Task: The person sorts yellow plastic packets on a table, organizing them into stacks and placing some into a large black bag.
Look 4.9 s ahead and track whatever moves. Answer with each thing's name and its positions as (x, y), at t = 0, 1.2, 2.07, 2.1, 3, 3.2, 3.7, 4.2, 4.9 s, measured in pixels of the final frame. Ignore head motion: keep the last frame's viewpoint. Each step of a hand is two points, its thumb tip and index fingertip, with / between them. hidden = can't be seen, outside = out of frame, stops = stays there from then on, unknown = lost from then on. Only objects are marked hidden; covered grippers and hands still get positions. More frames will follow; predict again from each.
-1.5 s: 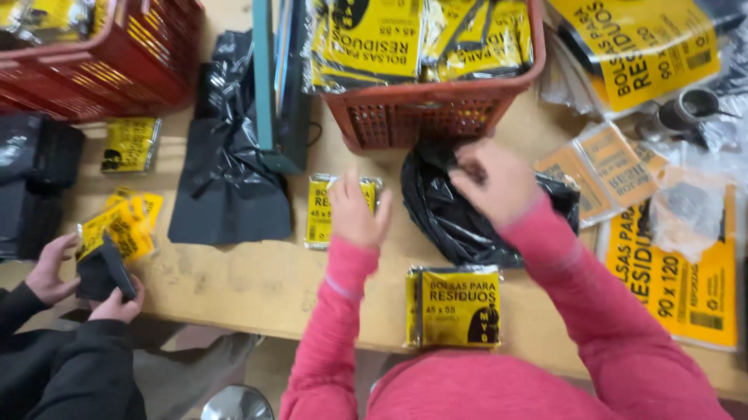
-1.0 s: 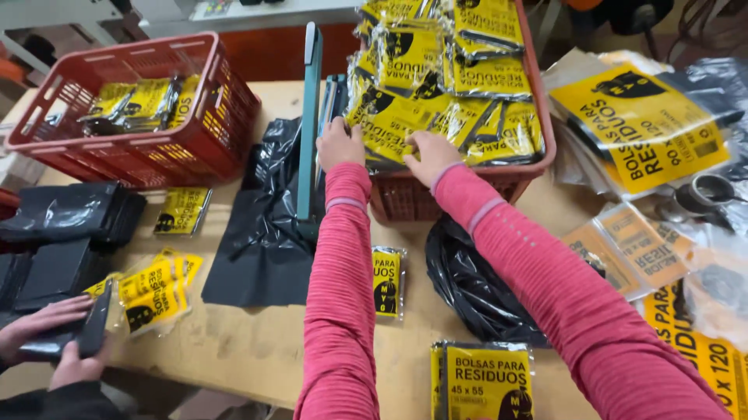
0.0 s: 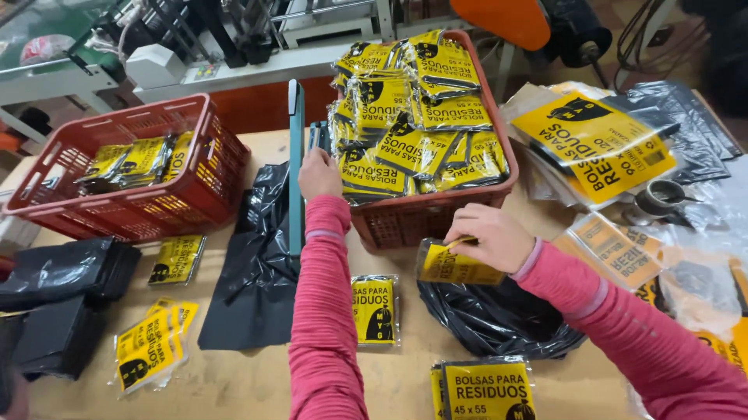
yellow 45x55 packet: (458, 264) (434, 329) (447, 371) (447, 371) (366, 323) (348, 309) (346, 291) stops
yellow 45x55 packet: (374, 177) (418, 268) (451, 319) (450, 319) (352, 306) (336, 294) hidden hidden hidden
yellow 45x55 packet: (415, 149) (415, 149) (415, 149) (415, 149) (415, 149) (415, 149) (406, 151) (407, 263) (454, 225)
yellow 45x55 packet: hidden (368, 183) (368, 183) (368, 183) (368, 183) (368, 183) (368, 183) (368, 183) (374, 167)
left hand: (333, 157)/(325, 159) (378, 319)/(381, 296) (412, 370)/(401, 349) (411, 370)/(402, 350) (346, 332)/(332, 319) (328, 313)/(308, 307) (370, 269)/(361, 259) (397, 267)/(399, 249) (346, 175)/(330, 174)
right hand: (455, 251)/(453, 241) (446, 294)/(454, 284) (497, 336)/(497, 336) (497, 337)/(497, 336) (470, 330)/(468, 311) (442, 270)/(445, 257) (413, 177)/(413, 169) (412, 226)/(404, 209) (465, 223)/(464, 220)

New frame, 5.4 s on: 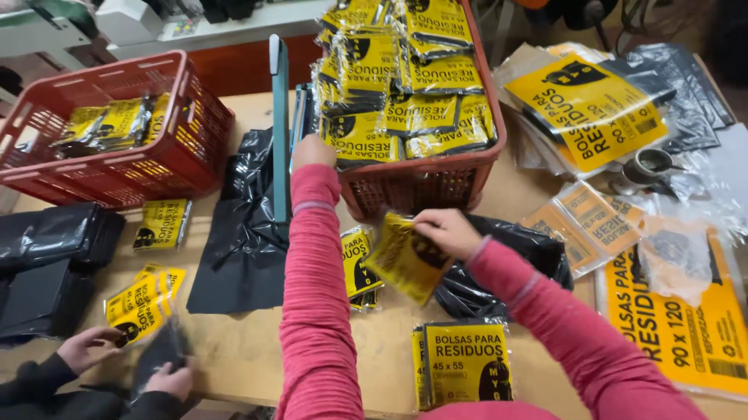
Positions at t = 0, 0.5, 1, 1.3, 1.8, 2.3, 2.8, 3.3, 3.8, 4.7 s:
yellow 45x55 packet: (409, 258) (360, 286) stops
yellow 45x55 packet: (362, 136) (353, 142) (360, 220) (367, 246) (354, 240) (349, 246) (362, 248) stops
yellow 45x55 packet: hidden hidden (346, 144) (346, 144) (346, 144) (349, 140) (371, 235) (430, 275) (507, 273) (447, 303)
left hand: (325, 145)/(317, 144) (323, 144)/(315, 147) (318, 175)/(314, 171) (332, 246)/(317, 225) (330, 253)/(318, 250) (334, 251)/(318, 245) (344, 239)/(396, 234) (399, 268)/(396, 251) (332, 163)/(313, 167) (402, 272)/(402, 272)
right hand: (417, 227)/(414, 225) (377, 222)/(377, 212) (349, 170)/(343, 155) (371, 223)/(376, 216) (386, 201)/(383, 191) (335, 163)/(341, 156) (427, 176)/(423, 184) (481, 257)/(463, 255) (514, 267)/(514, 263) (462, 308)/(465, 304)

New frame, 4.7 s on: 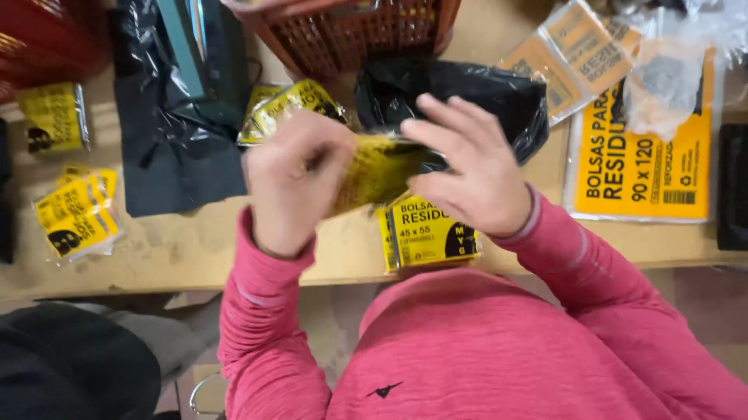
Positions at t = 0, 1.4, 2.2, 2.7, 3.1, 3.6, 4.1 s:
stack of yellow packets: (429, 233) (443, 242) (437, 242) (435, 233) (465, 225) (487, 222) (496, 218)
yellow 45x55 packet: (374, 173) (444, 239) (435, 236) (435, 240) hidden hidden hidden
left hand: (341, 141)/(339, 140) (418, 234)/(398, 225) (417, 240)/(404, 222) (425, 249)/(402, 215) (442, 225)/(432, 194) (457, 223)/(445, 186) (473, 219)/(458, 184)
right hand: (423, 177)/(426, 172) (491, 232)/(493, 231) (447, 240)/(444, 224) (450, 251)/(444, 226) (471, 216)/(452, 214) (487, 199)/(465, 198) (518, 224)/(493, 221)

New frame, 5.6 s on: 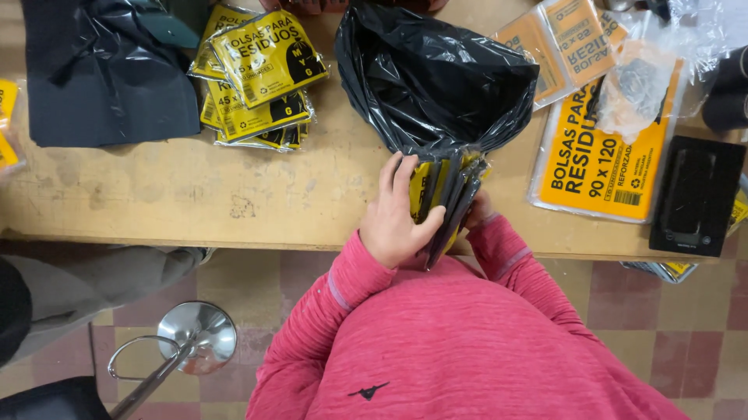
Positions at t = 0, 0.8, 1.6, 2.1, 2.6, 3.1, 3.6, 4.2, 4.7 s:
stack of yellow packets: (446, 203) (431, 198) (408, 206) stops
yellow 45x55 packet: hidden (435, 202) (411, 199) stops
yellow 45x55 packet: hidden hidden outside outside outside (276, 44) (266, 18) stops
yellow 45x55 packet: hidden hidden outside outside outside (395, 27) (335, 127) (341, 129) (344, 137)
left hand: (436, 208)/(411, 155) (411, 197)/(374, 151) (376, 159)/(344, 114) (389, 151)/(371, 107) (400, 92)/(321, 2) (265, 87)/(251, 71) (320, 147)/(302, 126) (300, 151)/(290, 131) (311, 167)/(301, 140)
right hand: (471, 183)/(438, 167) (446, 186)/(426, 175) outside outside outside (391, 24)/(409, 28) (344, 96)/(349, 91) (380, 100)/(383, 93) outside

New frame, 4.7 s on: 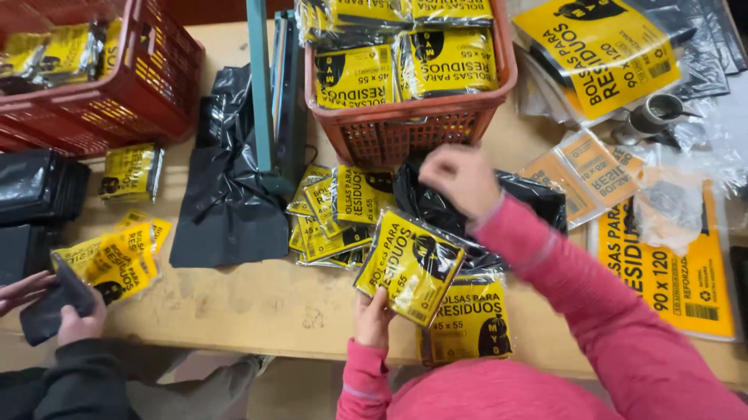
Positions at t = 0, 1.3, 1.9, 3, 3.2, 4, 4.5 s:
yellow 45x55 packet: (410, 267) (463, 299) stops
yellow 45x55 packet: (449, 63) (413, 236) (422, 250) (372, 201) stops
yellow 45x55 packet: hidden (454, 66) (454, 66) (425, 50) (435, 41) outside (417, 177)
left hand: (384, 291)/(376, 270) (393, 259)/(385, 243) (382, 263)/(377, 245) (381, 254)/(377, 250) (400, 233)/(398, 228) (437, 203)/(431, 185) (411, 207)/(407, 187)
right hand: (425, 172)/(431, 169) (450, 205)/(441, 184) (453, 221)/(450, 222) (438, 54)/(450, 35) (456, 46)/(465, 33) outside (456, 178)/(459, 165)

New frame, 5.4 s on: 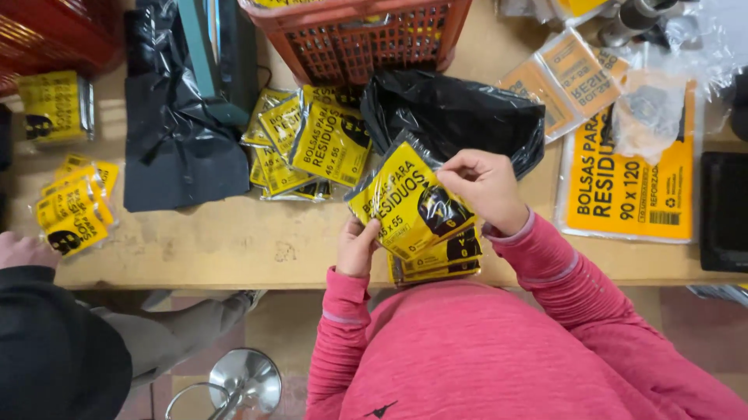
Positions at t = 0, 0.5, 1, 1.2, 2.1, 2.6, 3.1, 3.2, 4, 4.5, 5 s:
yellow 45x55 packet: hidden hidden hidden hidden hidden (433, 222) (433, 222) (433, 222) (447, 226) (441, 233) (449, 233)
yellow 45x55 packet: (442, 251) (442, 251) (442, 251) (442, 251) (427, 220) (436, 225) (520, 224) (536, 225) (542, 217) (525, 216) (525, 216)
yellow 45x55 packet: (410, 201) (436, 221) (436, 225) (461, 224) (514, 214) (514, 214) hidden hidden hidden hidden hidden
left hand: (374, 223)/(372, 208) (408, 226)/(395, 209) (408, 231)/(391, 218) (434, 242)/(429, 227) (404, 233)/(384, 218) (415, 231)/(401, 222) (496, 225)/(479, 216) (507, 223)/(489, 212) (437, 235)/(418, 219) (416, 249)/(405, 243) (428, 243)/(419, 231)
right hand: (442, 176)/(442, 176) (469, 217)/(477, 202) (466, 224)/(479, 226) (483, 227)/(489, 217) (462, 229)/(472, 212) (459, 230)/(469, 218) (555, 227)/(560, 222) (568, 226)/(577, 222) (548, 221)/(560, 211) (459, 257)/(465, 231) (472, 247)/(483, 218)

